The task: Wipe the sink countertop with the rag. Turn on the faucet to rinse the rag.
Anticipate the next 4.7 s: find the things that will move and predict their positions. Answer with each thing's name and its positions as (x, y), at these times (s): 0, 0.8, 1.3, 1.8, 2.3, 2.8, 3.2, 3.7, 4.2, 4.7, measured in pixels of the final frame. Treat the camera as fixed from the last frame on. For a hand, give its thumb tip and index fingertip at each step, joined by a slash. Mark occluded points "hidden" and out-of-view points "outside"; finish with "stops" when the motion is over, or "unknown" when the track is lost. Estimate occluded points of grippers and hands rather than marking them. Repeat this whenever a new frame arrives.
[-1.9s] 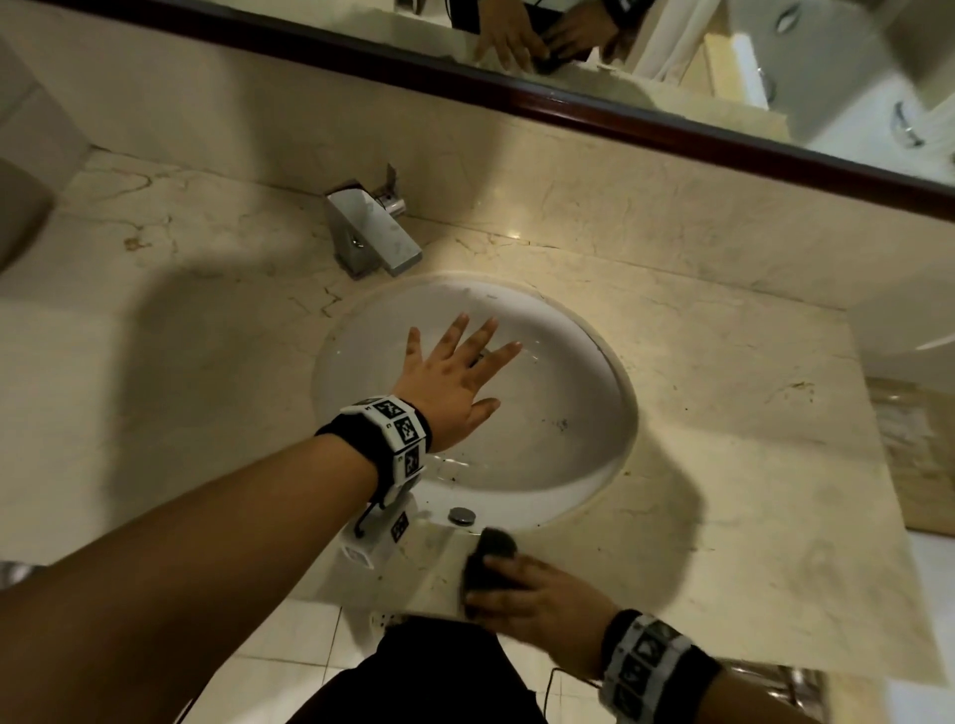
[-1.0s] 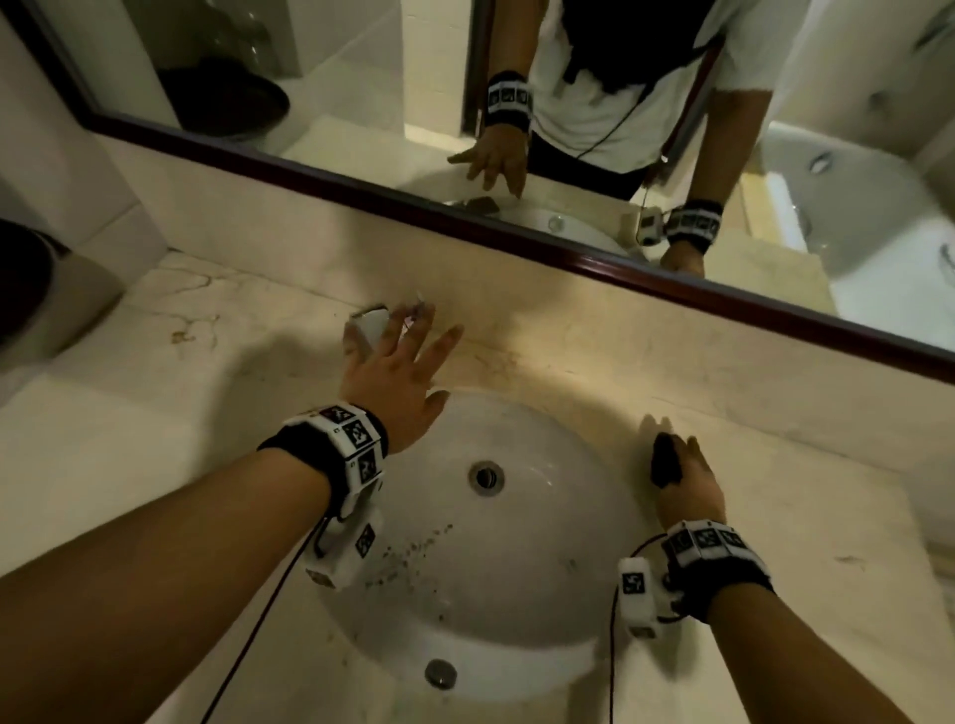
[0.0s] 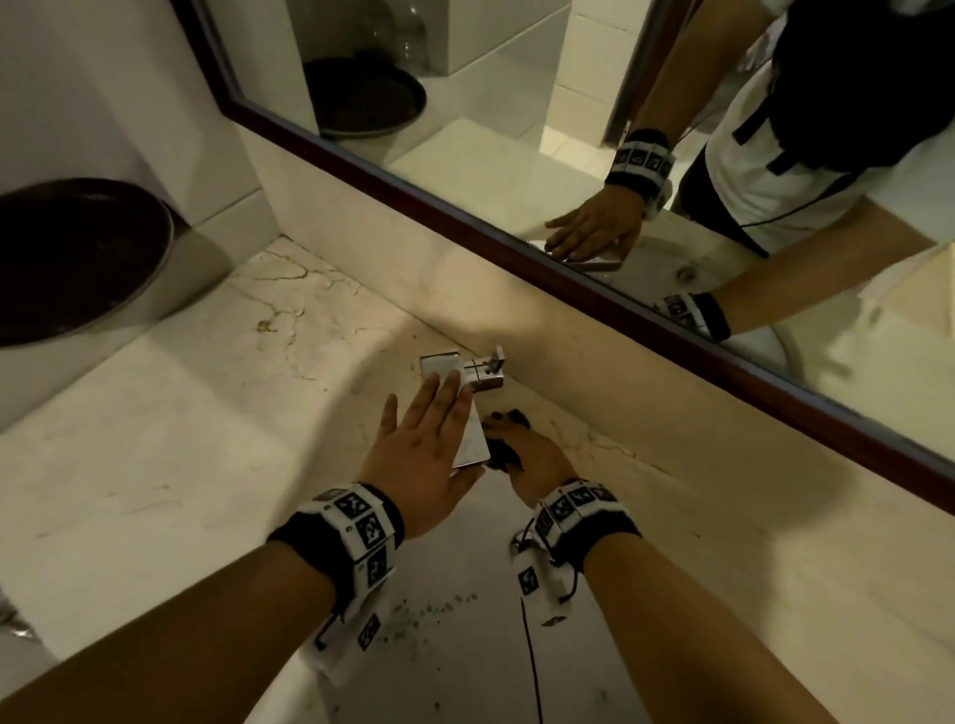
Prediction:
black rag: (504, 445) (502, 423) (505, 527) (458, 548) (461, 512) (451, 506) (452, 499) (459, 487) (474, 488) (475, 488)
left hand: (482, 462)/(465, 384) (452, 472)/(470, 386) (451, 480)/(480, 399) (452, 546)/(436, 529) (447, 508)/(450, 478) (436, 499)/(431, 485) (435, 490)/(437, 474) (460, 481)/(461, 428) (451, 486)/(455, 453) (478, 497)/(482, 469)
right hand: (500, 457)/(485, 427) (478, 438)/(472, 406) (523, 530)/(496, 500) (491, 458)/(496, 425) (495, 355)/(494, 350) (511, 354)/(501, 354) (527, 380)/(532, 356) (473, 475)/(469, 464) (486, 498)/(491, 464) (483, 495)/(480, 472)

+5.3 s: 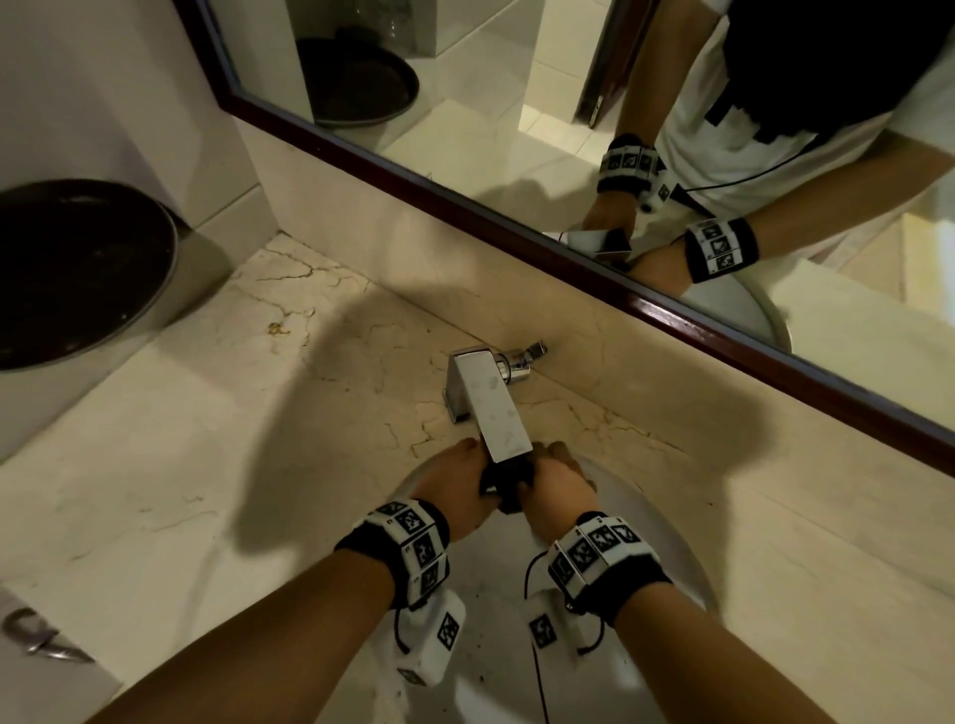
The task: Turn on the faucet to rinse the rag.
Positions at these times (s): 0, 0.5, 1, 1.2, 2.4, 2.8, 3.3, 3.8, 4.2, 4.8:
black rag: (509, 479) (505, 488) (507, 499) (508, 491) (499, 510) (486, 509) (504, 484) (503, 493) (499, 496) (502, 504)
left hand: (502, 486)/(511, 447) (500, 487)/(507, 453) (490, 492)/(486, 464) (505, 474)/(515, 445) (481, 502)/(481, 492) (478, 503)/(478, 494) (506, 515)/(486, 464) (514, 501)/(523, 472) (491, 519)/(496, 489) (494, 511)/(493, 508)
right hand: (514, 485)/(518, 463) (509, 487)/(493, 460) (539, 511)/(525, 479) (515, 508)/(504, 463) (508, 519)/(515, 497) (512, 509)/(501, 485) (525, 468)/(509, 450) (476, 514)/(479, 456) (481, 536)/(486, 499) (496, 521)/(504, 519)

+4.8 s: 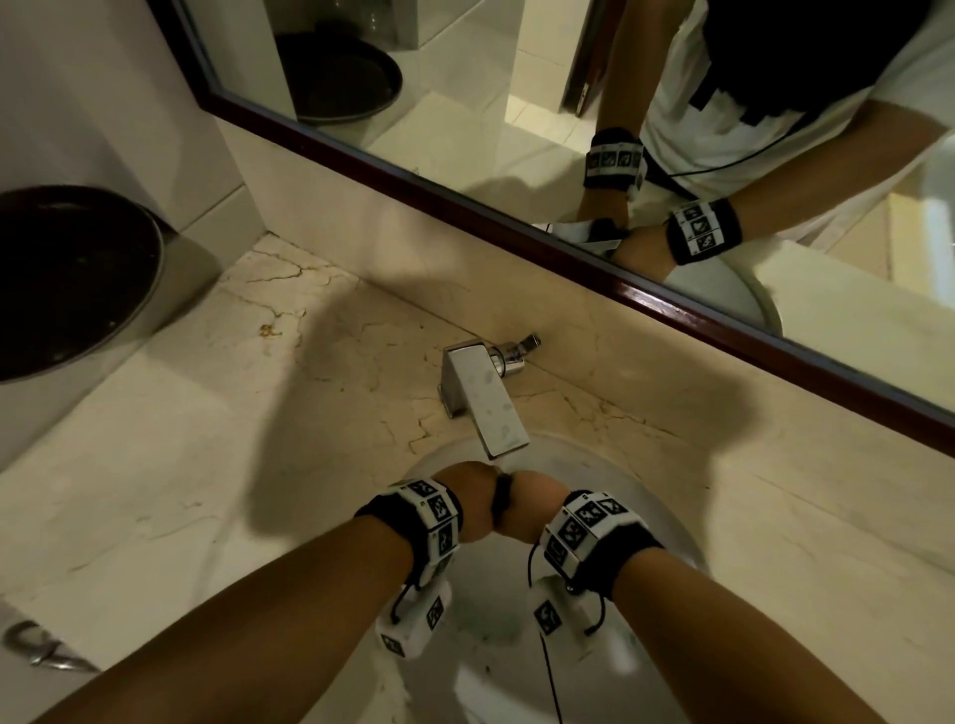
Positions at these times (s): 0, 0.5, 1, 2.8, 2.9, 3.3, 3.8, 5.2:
black rag: (501, 497) (499, 473) (490, 483) (508, 481) (509, 483) (510, 486) (492, 490) (499, 487)
left hand: (493, 505)/(493, 502) (506, 499)/(498, 444) (483, 456)/(488, 432) (482, 517)/(475, 452) (504, 504)/(502, 481) (484, 481)/(474, 464) (473, 519)/(479, 477) (488, 498)/(482, 493)
right hand: (496, 514)/(504, 511) (497, 496)/(504, 456) (500, 462)/(500, 438) unknown

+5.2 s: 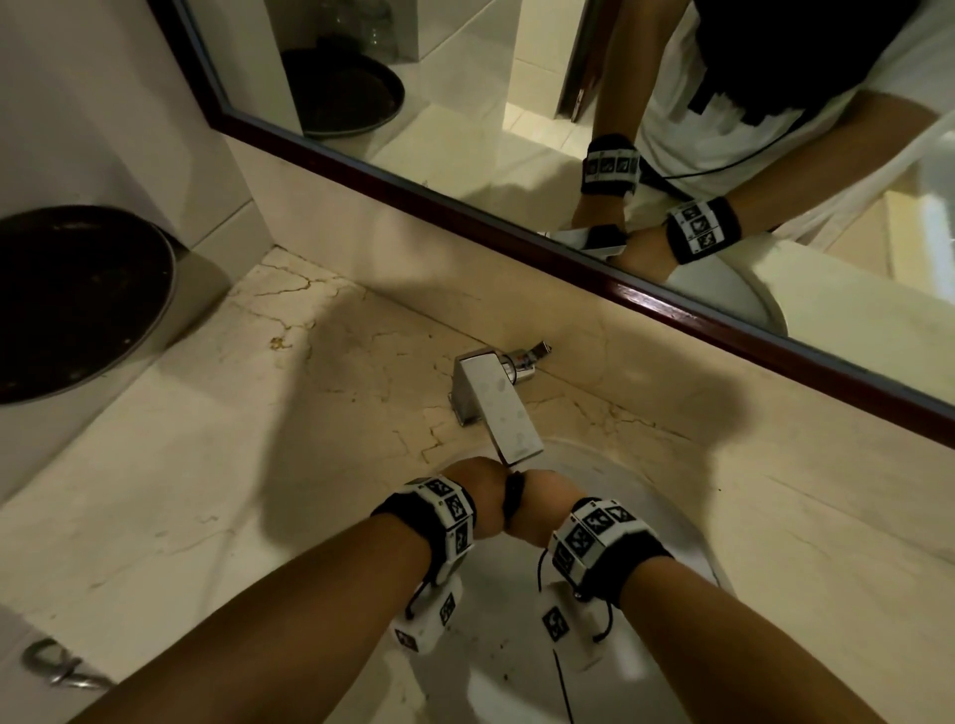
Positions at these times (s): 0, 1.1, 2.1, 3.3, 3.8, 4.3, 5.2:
black rag: (513, 494) (517, 480) (524, 484) (509, 485) (508, 500) (506, 496) (502, 471)
left hand: (503, 505)/(496, 500) (509, 489)/(506, 457) (502, 486)/(491, 485) (530, 502)/(529, 483) (499, 514)/(520, 485) (498, 507)/(492, 497) (505, 503)/(513, 451)
right hand: (505, 520)/(512, 508) (519, 488)/(517, 478) (535, 454)/(529, 455) (513, 497)/(506, 471) (503, 492)/(484, 496) (503, 523)/(506, 513) (498, 493)/(501, 456)

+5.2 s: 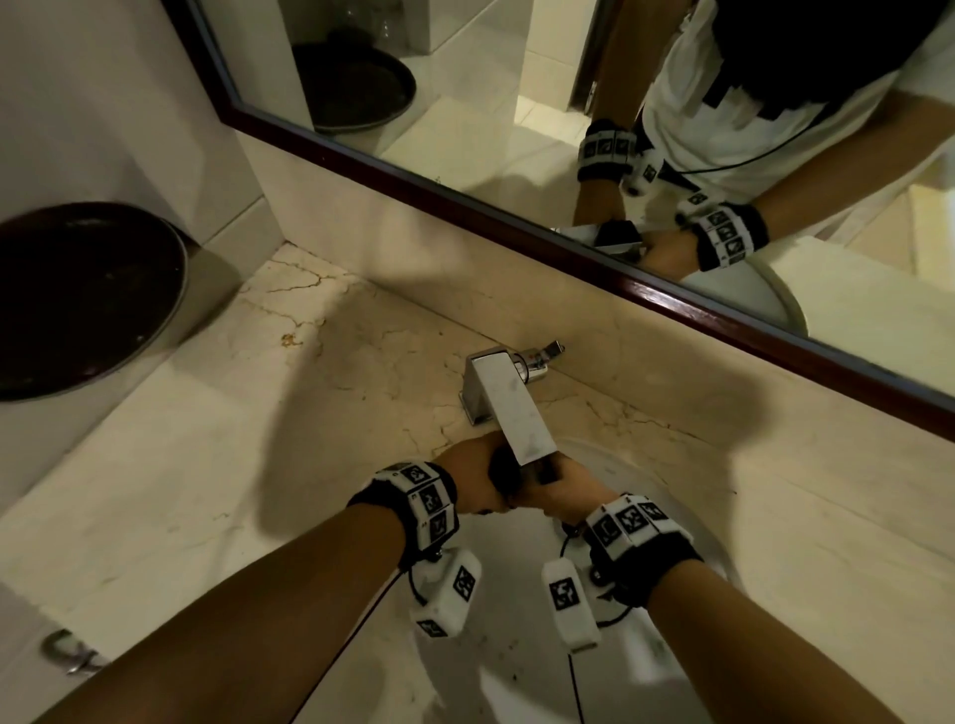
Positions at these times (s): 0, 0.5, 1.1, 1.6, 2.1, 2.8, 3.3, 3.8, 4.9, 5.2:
black rag: (513, 472) (523, 477) (528, 492) (513, 489) (519, 498) (520, 498) (523, 476) (514, 496) (521, 479) (521, 480)
left hand: (516, 504)/(524, 451) (533, 494)/(531, 454) (498, 528)/(485, 452) (509, 500)/(504, 487) (501, 534)/(522, 447) (511, 507)/(505, 499) (542, 499)/(518, 474) (531, 477)/(529, 429) (521, 493)/(533, 462) (509, 501)/(502, 442)
right hand: (509, 494)/(512, 456) (515, 496)/(517, 465) (557, 489)/(545, 472) (539, 509)/(520, 461) (501, 523)/(495, 502) (514, 511)/(514, 505) (519, 504)/(518, 465) (507, 513)/(515, 454) (510, 514)/(508, 455) (516, 511)/(514, 470)

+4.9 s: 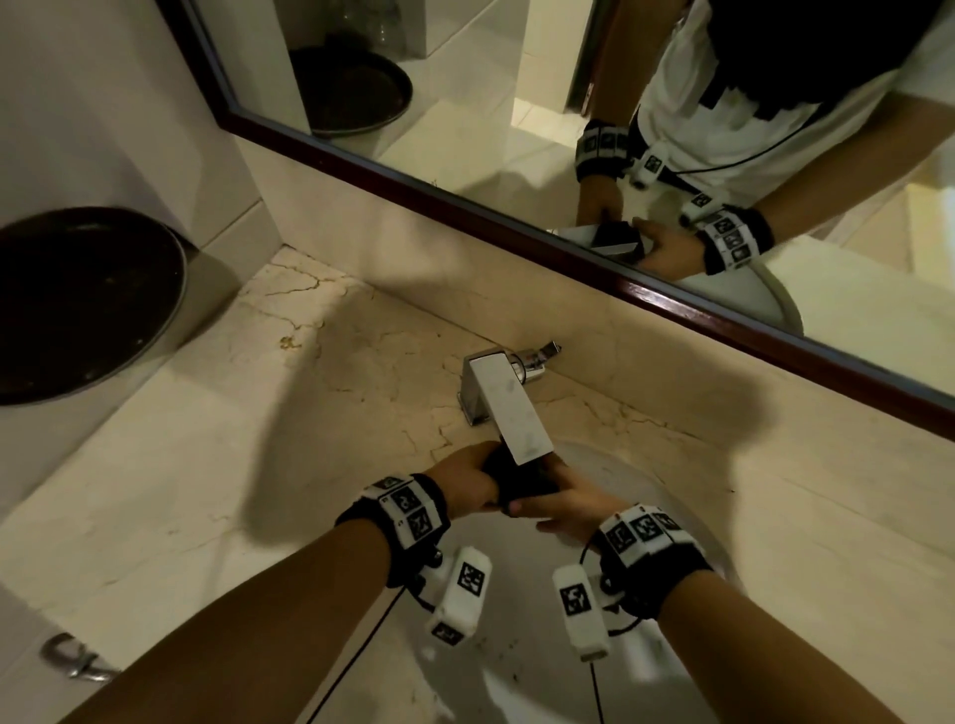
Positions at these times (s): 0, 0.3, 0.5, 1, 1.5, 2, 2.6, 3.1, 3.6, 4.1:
black rag: (519, 479) (519, 480) (515, 483) (527, 520) (516, 494) (517, 496) (517, 467) (530, 489) (533, 498) (524, 494)
left hand: (519, 493)/(531, 462) (507, 501)/(500, 442) (520, 525)/(519, 463) (533, 529)/(525, 523) (515, 510)/(516, 488) (517, 530)/(517, 467) (513, 500)/(516, 457) (510, 461)/(521, 425) (520, 513)/(521, 461) (504, 476)/(501, 470)
right hand: (508, 514)/(506, 455) (514, 511)/(512, 470) (511, 516)/(504, 455) (505, 523)/(500, 531) (504, 525)/(506, 507) (509, 516)/(513, 477) (516, 489)/(522, 455) (514, 492)/(531, 461) (528, 474)/(525, 457) (529, 479)/(538, 440)

